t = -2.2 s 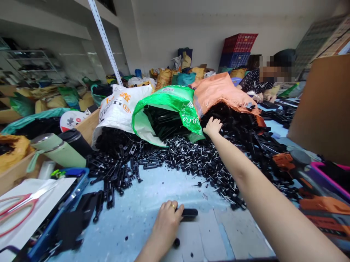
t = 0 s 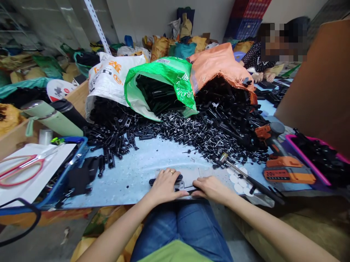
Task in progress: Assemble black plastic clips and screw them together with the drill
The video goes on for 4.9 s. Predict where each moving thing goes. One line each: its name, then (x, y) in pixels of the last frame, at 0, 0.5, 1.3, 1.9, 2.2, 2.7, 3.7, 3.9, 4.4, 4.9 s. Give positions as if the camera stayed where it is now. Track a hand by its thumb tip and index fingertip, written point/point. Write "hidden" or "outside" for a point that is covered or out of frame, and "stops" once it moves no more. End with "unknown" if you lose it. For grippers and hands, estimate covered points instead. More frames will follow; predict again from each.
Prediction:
black plastic clip body: (167, 180) (164, 181) (167, 180) (167, 181) (168, 181) (173, 180) (167, 147) (164, 149) stops
long black plastic clip arm: (191, 189) (185, 183) (177, 187) (177, 187) (177, 187) (177, 187) hidden hidden hidden hidden
black plastic clip body: hidden hidden hidden hidden hidden hidden hidden hidden (158, 129) (180, 178)
left hand: (195, 195)/(189, 176) (193, 195)/(186, 182) (157, 176)/(159, 173) (159, 185)/(165, 178) (159, 186)/(166, 180) (180, 190)/(181, 177) (183, 146)/(176, 142) (166, 131)/(161, 126) (144, 123)/(142, 125) (167, 177)/(167, 170)
right hand: (202, 196)/(206, 190) (199, 190)/(203, 184) (197, 168)/(196, 167) (191, 177)/(190, 181) (192, 179)/(191, 179) (196, 189)/(196, 177) (172, 110)/(172, 110) (166, 108)/(166, 109) (165, 134)/(167, 118) (192, 183)/(188, 172)

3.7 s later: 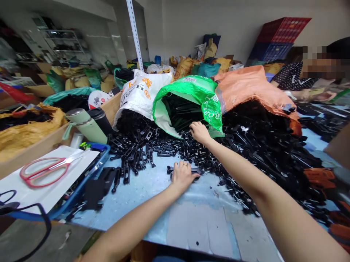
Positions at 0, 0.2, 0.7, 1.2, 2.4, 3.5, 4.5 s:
black plastic clip body: hidden hidden (186, 156) (204, 221) (202, 212) (200, 221) (190, 216)
short black plastic clip arm: hidden hidden hidden (178, 212) (193, 227) (194, 246) (189, 256)
left hand: (209, 177)/(200, 168) (191, 154)/(186, 147) (168, 141)/(165, 143) (188, 214)/(188, 204) (201, 220)/(205, 205) (200, 225)/(208, 209) (199, 227)/(205, 216)
right hand: (199, 131)/(199, 131) (191, 127)/(192, 128) (194, 163)/(198, 144) (220, 235)/(215, 216) (213, 226)/(210, 201) (209, 237)/(213, 206) (269, 182)/(272, 174)

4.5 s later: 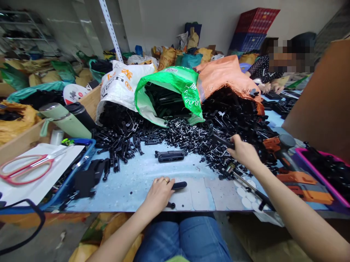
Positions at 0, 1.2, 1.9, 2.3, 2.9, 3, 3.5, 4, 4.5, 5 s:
black plastic clip body: (170, 156) (170, 156) (170, 156) (170, 156) (170, 156) (170, 156) (170, 156) (170, 156) (171, 155) (170, 149)
black plastic clip body: (175, 186) (176, 188) (173, 185) (171, 186) (176, 187) (175, 188) (176, 189) (193, 232) (167, 166) (169, 160)
short black plastic clip arm: (170, 205) (167, 199) (167, 199) (162, 201) (168, 206) hidden hidden hidden hidden hidden
long black plastic clip arm: (223, 141) (193, 192) (197, 193) (197, 193) (192, 196) (194, 196) hidden hidden hidden hidden
left hand: (182, 191)/(186, 183) (195, 174)/(192, 163) (166, 163)/(167, 161) (164, 188)/(167, 182) (184, 200)/(184, 185) (194, 204)/(191, 185) (194, 203)/(192, 185) (176, 238)/(196, 232) (187, 172)/(190, 159) (155, 127)/(152, 127)
right hand: (234, 150)/(237, 145) (205, 198)/(205, 192) (201, 143)/(198, 141) (200, 184)/(199, 183) (200, 198)/(195, 186) (201, 200)/(197, 185) (202, 199)/(196, 187) (211, 218)/(192, 217) (192, 123)/(191, 121) (190, 114)/(189, 113)

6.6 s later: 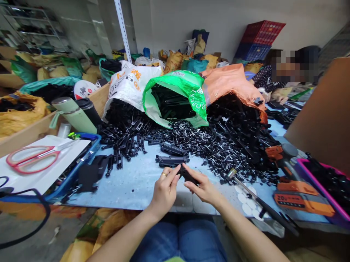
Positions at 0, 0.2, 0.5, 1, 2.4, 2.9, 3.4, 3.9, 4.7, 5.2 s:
black plastic clip body: (189, 176) (187, 177) (186, 190) (183, 185) (181, 188) (180, 189) (186, 184) (186, 184) (184, 185) (188, 189)
short black plastic clip arm: (178, 170) (180, 171) (173, 177) (173, 205) hidden hidden (177, 198) (177, 198) (175, 200) hidden
long black plastic clip arm: hidden hidden hidden hidden (205, 199) (202, 195) (205, 193) (215, 191) (215, 191) (202, 194)
left hand: (186, 179)/(191, 168) (185, 178)/(190, 166) (180, 182)/(183, 172) (182, 189)/(188, 188) (210, 215)/(204, 187) (209, 206)/(202, 192) (197, 143)/(196, 142) (179, 165)/(182, 165) (178, 189)/(183, 185) (199, 205)/(202, 190)
right hand: (193, 187)/(190, 168) (191, 186)/(192, 167) (190, 186)/(188, 170) (255, 151)/(254, 146) (215, 208)/(220, 204) (215, 201)/(219, 197) (216, 186)/(216, 181) (221, 151)/(219, 149) (210, 188)/(211, 190) (212, 198)/(207, 186)

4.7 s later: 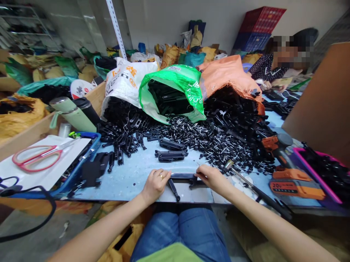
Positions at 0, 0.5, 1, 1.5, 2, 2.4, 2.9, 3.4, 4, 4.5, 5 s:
black plastic clip body: (182, 176) (186, 180) (184, 179) (185, 180) (195, 220) (189, 203) (170, 161) (173, 159) stops
black plastic clip body: hidden hidden hidden hidden hidden hidden hidden (185, 116) (199, 177) (192, 175) (181, 172)
left hand: (176, 180)/(181, 176) (196, 194)/(199, 180) (205, 191)/(201, 179) (206, 194)/(202, 181) (196, 205)/(193, 209) (186, 212)/(191, 192) (189, 166)/(187, 155) (156, 139)/(157, 137) (179, 173)/(184, 168) (186, 172)/(189, 162) (182, 174)/(185, 163)
right hand: (206, 177)/(207, 179) (208, 187)/(204, 176) (210, 189)/(204, 177) (211, 192)/(204, 181) (227, 219)/(221, 215) (191, 178)/(188, 167) (180, 133)/(175, 130) (197, 121)/(198, 117) (212, 185)/(208, 171) (197, 168)/(193, 159) (188, 180)/(188, 163)

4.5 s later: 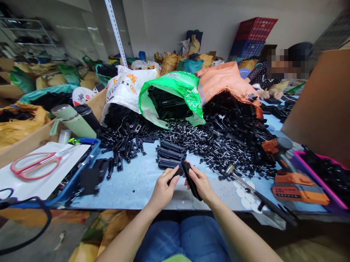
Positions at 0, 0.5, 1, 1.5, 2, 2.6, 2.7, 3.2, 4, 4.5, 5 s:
black plastic clip body: (192, 180) (181, 178) (191, 190) (176, 184) (173, 188) (191, 184) (191, 184) (183, 185) stops
short black plastic clip arm: (175, 175) (175, 173) (176, 189) (177, 202) (180, 201) (183, 200) (183, 200) (178, 196) (179, 196) hidden hidden
long black plastic clip arm: hidden hidden hidden (202, 193) (197, 192) (205, 191) (211, 191) (211, 191) (211, 191) (202, 189) (203, 193)
left hand: (186, 178)/(189, 167) (182, 180)/(184, 168) (192, 194)/(200, 182) (193, 190)/(197, 182) (201, 201)/(198, 188) (214, 166)/(215, 164) (214, 160)/(215, 162) (172, 185)/(178, 181) (178, 188)/(183, 183) (205, 195)/(203, 182) (201, 195)/(199, 181)
right hand: (197, 174)/(192, 163) (188, 186)/(188, 169) (232, 145)/(230, 140) (219, 190)/(219, 186) (209, 198)/(211, 195) (218, 184)/(218, 180) (220, 173)/(220, 170) (217, 160)/(217, 162) (211, 184)/(206, 183) (212, 185)/(205, 182) (212, 198)/(214, 186)

